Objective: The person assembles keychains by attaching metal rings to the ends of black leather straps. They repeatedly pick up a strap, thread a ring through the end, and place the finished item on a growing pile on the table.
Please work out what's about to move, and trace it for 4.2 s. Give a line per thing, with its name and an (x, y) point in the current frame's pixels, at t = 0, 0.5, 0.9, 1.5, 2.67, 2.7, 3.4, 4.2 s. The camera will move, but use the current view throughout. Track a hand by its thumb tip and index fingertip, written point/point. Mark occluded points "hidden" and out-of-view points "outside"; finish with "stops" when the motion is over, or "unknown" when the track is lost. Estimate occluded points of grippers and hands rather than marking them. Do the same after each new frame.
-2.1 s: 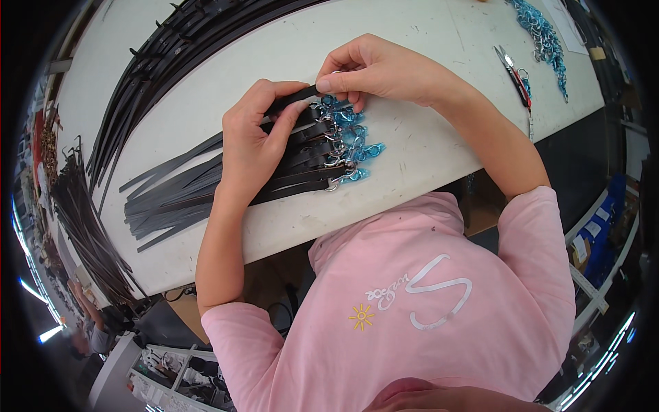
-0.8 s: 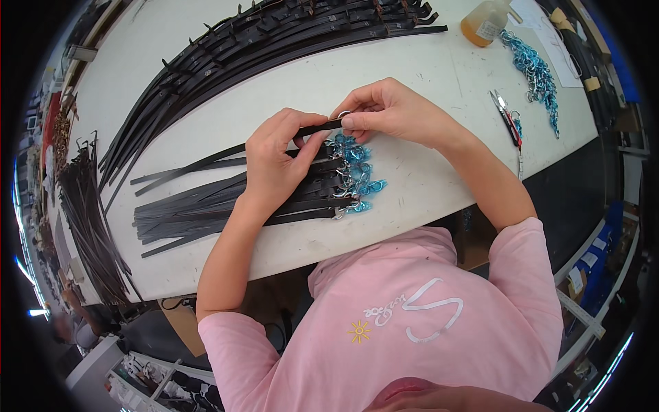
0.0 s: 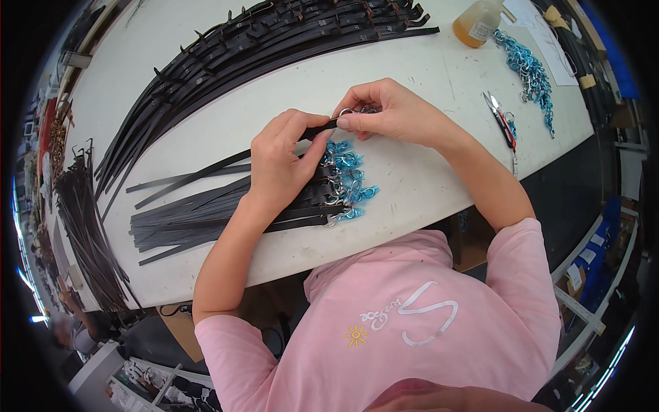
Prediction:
left hand: (325, 133)/(322, 123) (312, 126)/(313, 126) (311, 123)/(314, 126) (312, 117)/(320, 127) (319, 129)/(329, 128) (321, 128)/(329, 127) (327, 125)/(324, 128) (321, 121)/(322, 131)

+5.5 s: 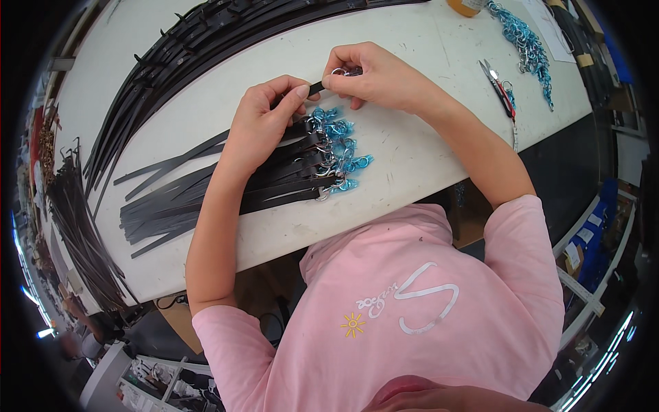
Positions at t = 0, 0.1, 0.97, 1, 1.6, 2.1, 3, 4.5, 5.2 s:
black leather strap with metal ring and blue clasp: (226, 136) (225, 135) (227, 134) (227, 134) (225, 135) (224, 135) (227, 123) stops
left hand: (307, 89)/(314, 98) (308, 88)/(314, 97) (319, 88)/(321, 95) (320, 89)/(322, 95) (319, 88)/(321, 94) (315, 87)/(317, 96) (314, 95)/(309, 84) (300, 93)/(298, 81) (302, 93)/(298, 81)

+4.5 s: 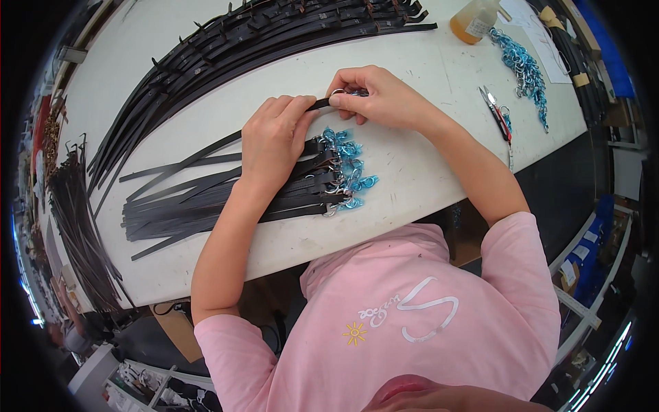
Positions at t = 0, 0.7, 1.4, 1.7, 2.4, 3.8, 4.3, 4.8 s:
black leather strap with metal ring and blue clasp: (237, 136) (237, 138) (235, 147) (236, 145) (230, 149) (240, 139) stops
left hand: (312, 113)/(311, 102) (314, 113)/(311, 102) (323, 108)/(320, 112) (324, 107)/(322, 112) (316, 108)/(319, 114) (316, 118)/(316, 103) stops

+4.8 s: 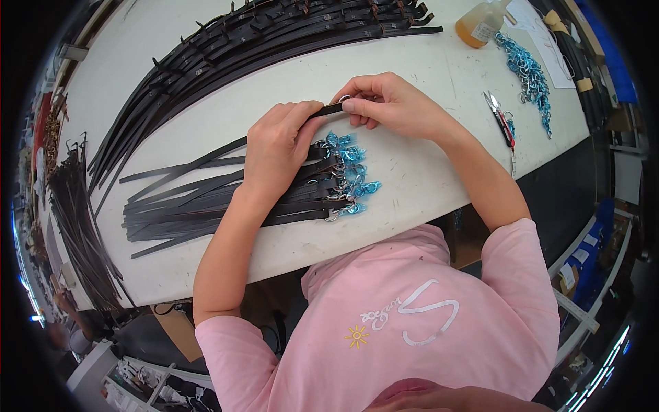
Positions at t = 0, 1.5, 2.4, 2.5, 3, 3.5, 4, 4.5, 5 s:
right hand: (345, 105)/(335, 106) (340, 111)/(336, 109) (342, 110)/(336, 109) (341, 109)/(334, 108) (345, 108)/(339, 111) (346, 108)/(341, 108) (342, 108)/(339, 109) (343, 106)/(339, 107) (338, 116)/(338, 123)

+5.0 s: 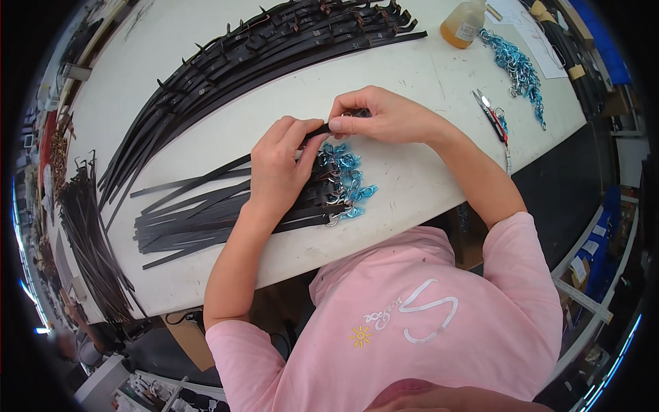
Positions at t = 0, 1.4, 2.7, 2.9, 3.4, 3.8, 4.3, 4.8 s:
black leather strap with metal ring and blue clasp: (246, 159) (249, 166) (228, 175) (230, 173) stops
left hand: (319, 137)/(318, 125) (323, 139)/(317, 130) (324, 136)/(324, 137) stops

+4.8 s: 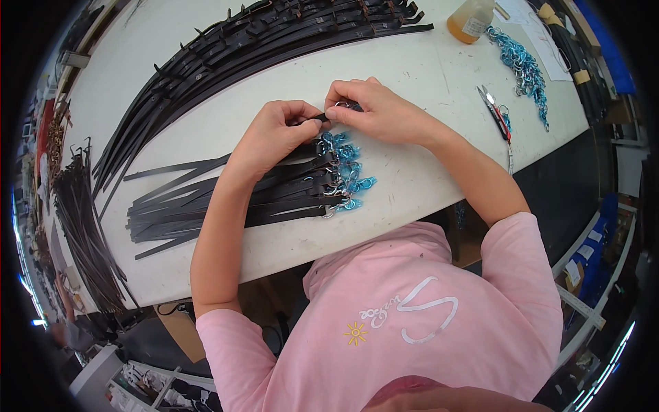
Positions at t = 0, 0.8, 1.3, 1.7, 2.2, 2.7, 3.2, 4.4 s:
black leather strap with metal ring and blue clasp: (226, 160) (230, 158) (234, 156) (230, 157) (236, 155) (226, 159) (222, 130) (238, 121)
left hand: (318, 127)/(322, 126) (320, 127)/(323, 127) (319, 130)/(321, 130) (319, 127)/(322, 129) (319, 128)/(322, 128) (307, 120)/(313, 124) (296, 111)/(293, 102) (315, 118)/(319, 120)

